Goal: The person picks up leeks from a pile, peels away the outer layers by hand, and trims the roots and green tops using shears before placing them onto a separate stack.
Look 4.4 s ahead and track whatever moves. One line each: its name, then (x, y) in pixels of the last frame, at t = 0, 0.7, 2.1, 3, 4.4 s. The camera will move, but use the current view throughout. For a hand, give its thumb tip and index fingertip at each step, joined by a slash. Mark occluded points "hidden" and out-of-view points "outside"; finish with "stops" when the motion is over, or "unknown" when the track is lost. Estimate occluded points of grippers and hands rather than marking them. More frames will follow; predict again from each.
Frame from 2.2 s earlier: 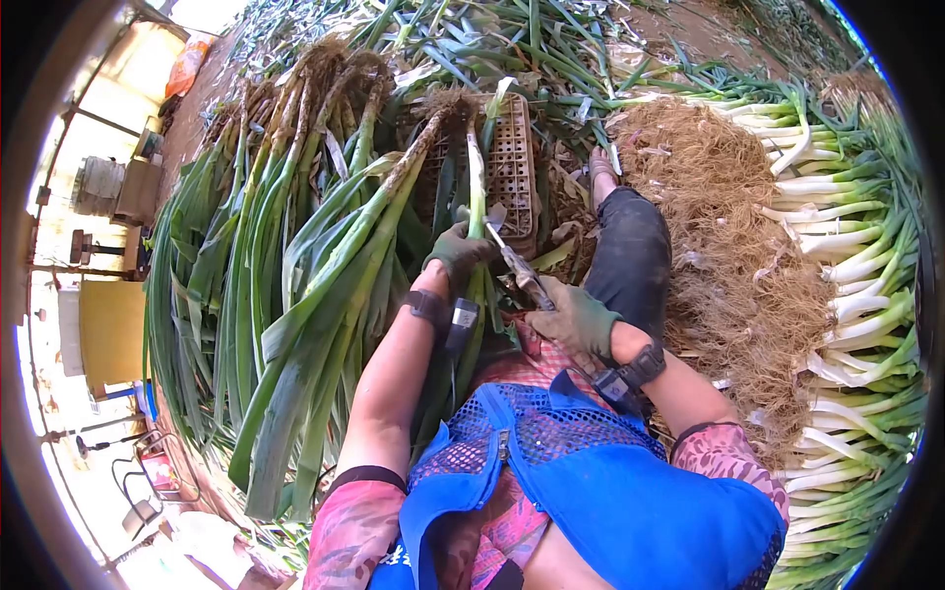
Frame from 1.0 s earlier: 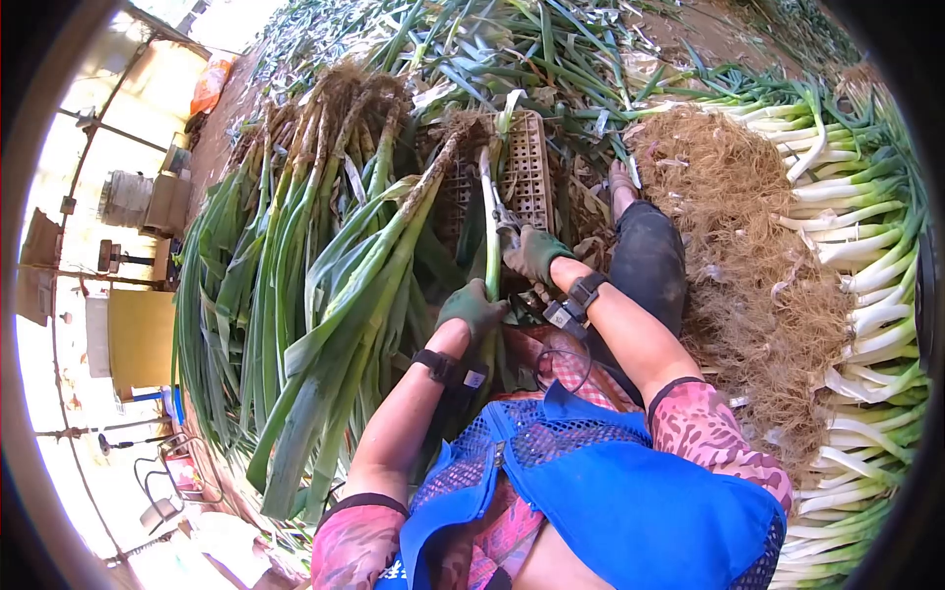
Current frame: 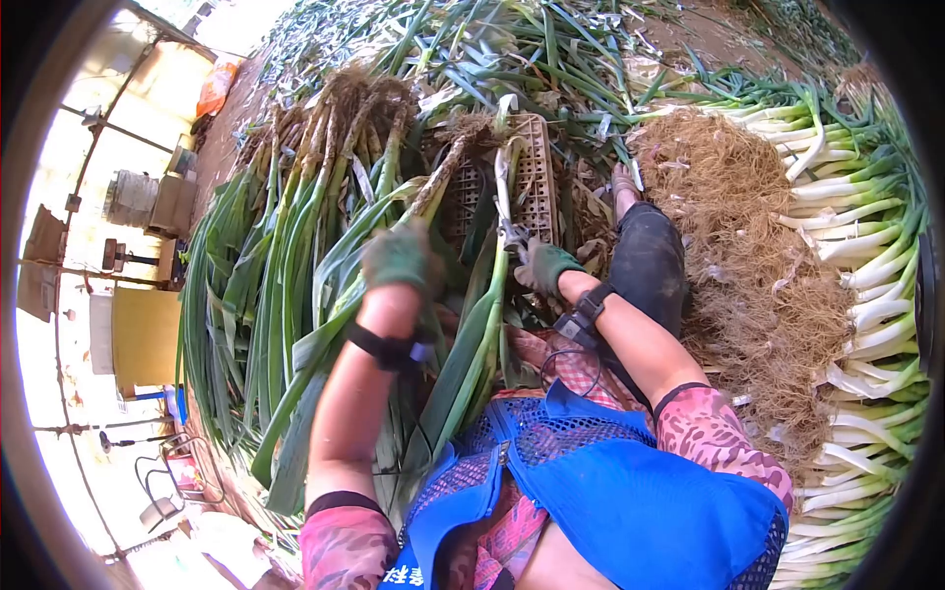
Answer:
metal nozzle tool with hose: (514, 236) (544, 253) (551, 332) (530, 256) (549, 215)
long leek with roots: (399, 254) (462, 270) (488, 280) (486, 265) (484, 268)
long leek with loose outer leaf: (384, 251) (438, 245) (442, 258) (442, 258) (448, 246)
left hand: (436, 259)/(417, 247) (445, 265)/(424, 256) (503, 283)/(492, 273) (504, 280)/(482, 258) (459, 206)/(444, 204)
right hand: (520, 272)/(533, 258) (531, 270)/(529, 268) (569, 376)/(569, 350) (522, 276)/(532, 263) (543, 224)/(556, 215)

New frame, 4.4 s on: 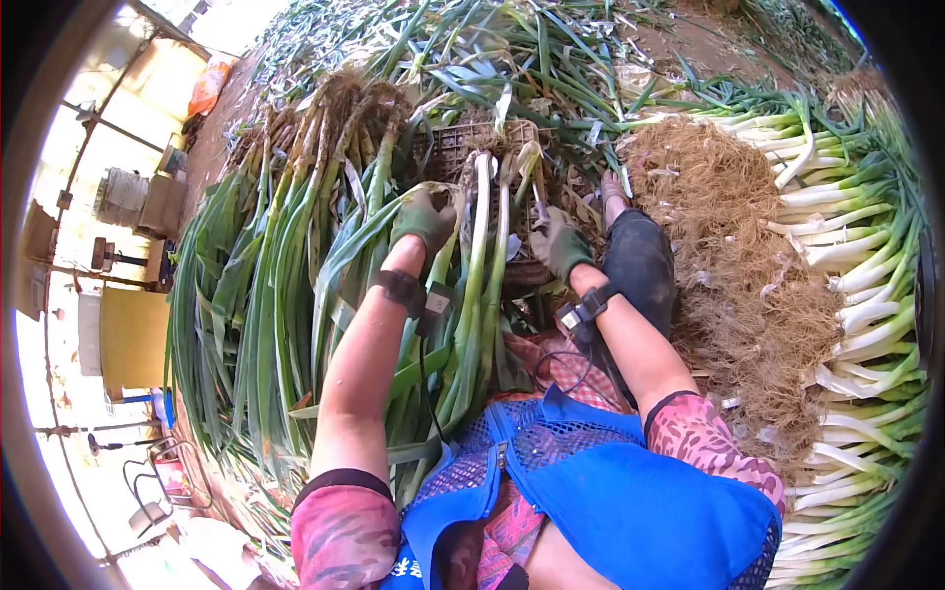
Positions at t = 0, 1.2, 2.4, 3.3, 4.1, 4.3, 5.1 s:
metal nozzle tool with hose: (540, 221) hidden (538, 207) (518, 302) (503, 216) (497, 179) (499, 214)
slender leek with dangling peel: (496, 280) (491, 188) (500, 245) stops
long leek with roots: (475, 273) (478, 207) (487, 234) (487, 234) hidden hidden hidden
long leek with loose outer leaf: (440, 251) (437, 185) (437, 230) (453, 261) (457, 245) (458, 241) (467, 245)
left hand: (452, 211)/(436, 208) (448, 200)/(447, 211) (447, 271)/(430, 264) (473, 275)/(466, 278) (467, 275)/(460, 249) (465, 280)/(459, 253) (463, 299)/(449, 279)
right hand: (535, 229)/(547, 220) (469, 156)/(472, 165) (522, 220)/(547, 197) (526, 341)/(531, 314) (498, 236)/(512, 236) (488, 202)/(502, 210) (496, 236)/(511, 237)

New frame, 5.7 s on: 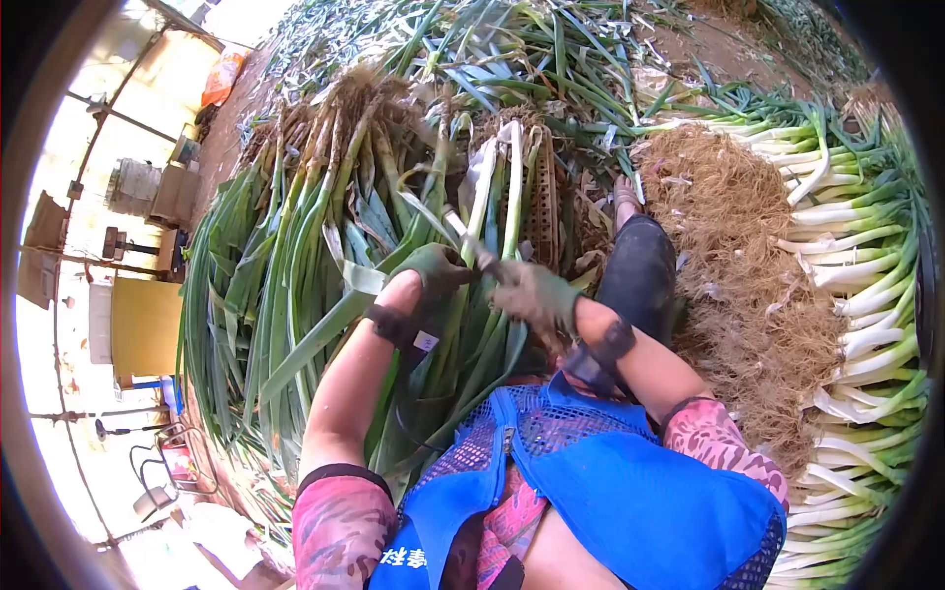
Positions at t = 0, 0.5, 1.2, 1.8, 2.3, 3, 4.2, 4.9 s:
metal nozzle tool with hose: (484, 260) (503, 238) (498, 246) (491, 276) (505, 225) (497, 236) (491, 189) (497, 204)
pale green leek: (433, 206) (433, 206) (445, 242) (440, 235) (466, 269) (424, 236) (459, 263) (453, 245)
left hand: (470, 274)/(456, 277) (429, 220)/(409, 203) (433, 288)/(442, 283) (452, 257)/(432, 253) (459, 303)/(451, 302) (427, 238)/(435, 249) (458, 289)/(447, 295) (425, 206)/(388, 196)
right hand: (496, 286)/(498, 272) (494, 260)/(498, 264) (492, 268)/(503, 271) (490, 302)/(499, 293) (502, 247)/(514, 251) (498, 258)/(503, 252) (489, 209)/(502, 220) (498, 229)/(513, 231)

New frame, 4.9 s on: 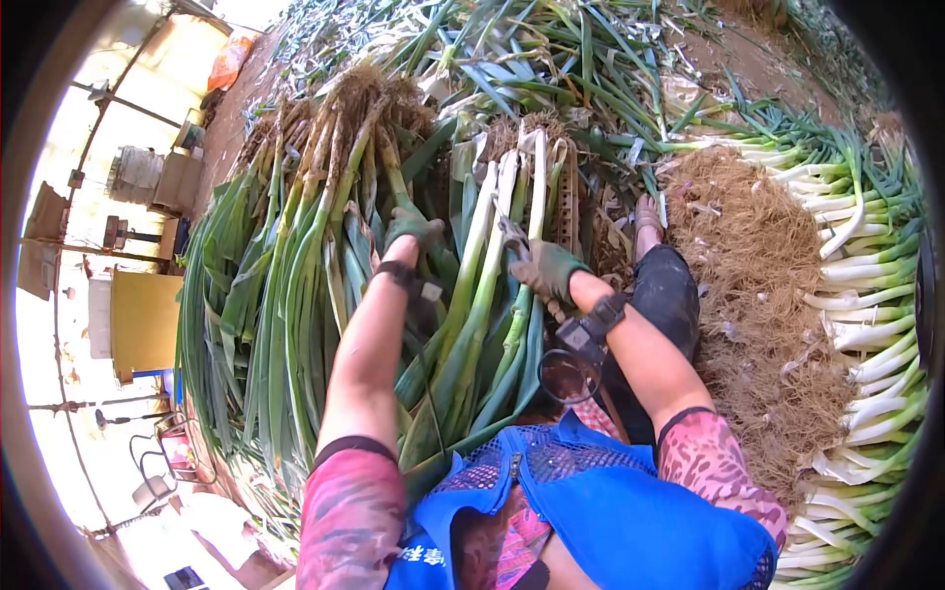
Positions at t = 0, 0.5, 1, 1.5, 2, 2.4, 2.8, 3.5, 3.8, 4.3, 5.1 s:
metal nozzle tool with hose: (515, 239) (557, 249) (535, 251) (537, 331) (512, 215) (511, 204) (530, 312) (538, 293) (534, 317) (515, 249) (505, 230)
thick leek with broad leaves: (406, 218) (292, 204) (423, 250) (490, 312) (482, 299) (469, 290) (469, 296) (479, 292) (475, 291) (476, 294) (492, 280)
leek with dry brown skin: hidden hidden (391, 218) (399, 256) (399, 256) (399, 256) (399, 256) (399, 256) (399, 256) (399, 256) (395, 237)
left hand: (434, 229)/(394, 213) (305, 170)/(321, 170) (438, 273)/(423, 263) (485, 303)/(490, 303) (477, 305)/(483, 302) (456, 294)/(470, 300) (468, 292)/(478, 292) (484, 302)/(484, 296) (481, 298)/(480, 295) (483, 307)/(474, 301) (404, 238)/(393, 229)
right hand: (515, 271)/(531, 268) (547, 272)/(554, 268) (527, 271)/(528, 279) (546, 365)/(544, 337) (500, 233)/(511, 244) (500, 222)/(514, 235) (535, 344)/(537, 324) (539, 332)/(555, 315) (540, 364)/(552, 338) (511, 284)/(534, 277) (506, 258)/(525, 253)

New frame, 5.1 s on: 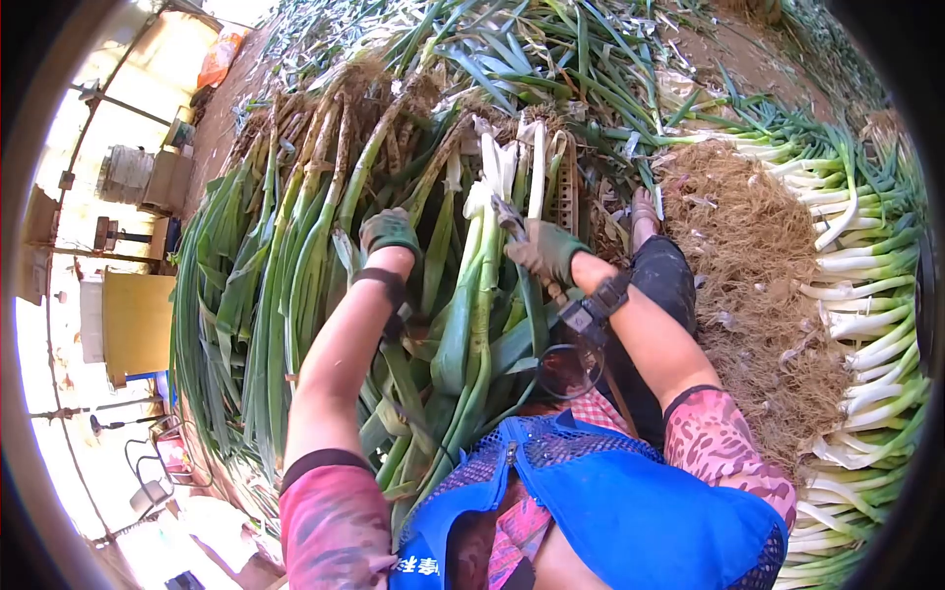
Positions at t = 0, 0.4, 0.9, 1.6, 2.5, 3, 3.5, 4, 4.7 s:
metal nozzle tool with hose: (509, 221) (573, 256) (538, 286) (511, 243) (512, 153) (506, 181) (535, 230) (564, 256) (551, 276)
leek with dry brown skin: (399, 229) (400, 203) (441, 231) (466, 253) (485, 238) (460, 246) (460, 246) (460, 246) hidden
leek with dark green leaves: hidden hidden hidden hidden (410, 218) (410, 218) (401, 218) (375, 183) (488, 237)
left hand: (405, 230)/(394, 222) (404, 222)/(383, 205) (445, 235)/(448, 248) (457, 234)/(467, 244) (486, 258)/(477, 240) (401, 216)/(395, 202) (401, 237)/(397, 234) (401, 159)/(405, 166) (506, 264)/(456, 244)
right hand: (512, 249)/(529, 244) (563, 280)/(570, 282) (535, 320)/(529, 294) (509, 274)/(523, 261) (519, 176)/(518, 178) (509, 210)/(525, 203) (536, 257)/(554, 254) (551, 274)/(553, 277) (555, 317)/(551, 287)

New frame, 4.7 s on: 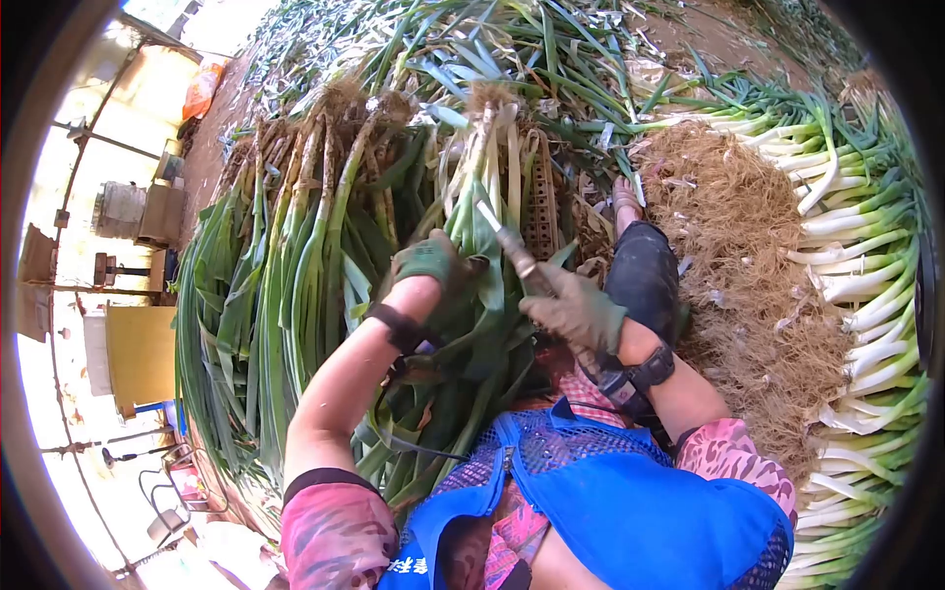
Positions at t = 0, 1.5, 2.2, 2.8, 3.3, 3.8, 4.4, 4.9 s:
metal nozzle tool with hose: (524, 267) (505, 175) (538, 212) (536, 219) (534, 226) hidden hidden hidden
thick leek with broad leaves: (475, 263) (475, 263) (475, 263) (446, 185) (470, 237) (482, 235) (377, 312) outside
leek with dry brown skin: hidden hidden (465, 204) (412, 191) (403, 195) (442, 243) (346, 301) (293, 589)
leek with dark green leaves: (461, 236) (464, 234) (451, 198) (366, 178) (390, 188) (425, 249) (344, 251) (284, 439)
left hand: (481, 261)/(433, 247) (492, 266)/(447, 250) (468, 201)/(445, 196) (390, 181)/(390, 175) (419, 187)/(420, 188) (438, 272)/(443, 260) (364, 247)/(374, 231) (331, 426)/(328, 342)
right hand: (530, 306)/(526, 278) (494, 188)/(511, 196) (529, 221)/(542, 212) (454, 173)/(444, 173) (466, 217)/(467, 211) (523, 118)/(523, 129) (386, 158)/(389, 148) (354, 283)/(469, 41)

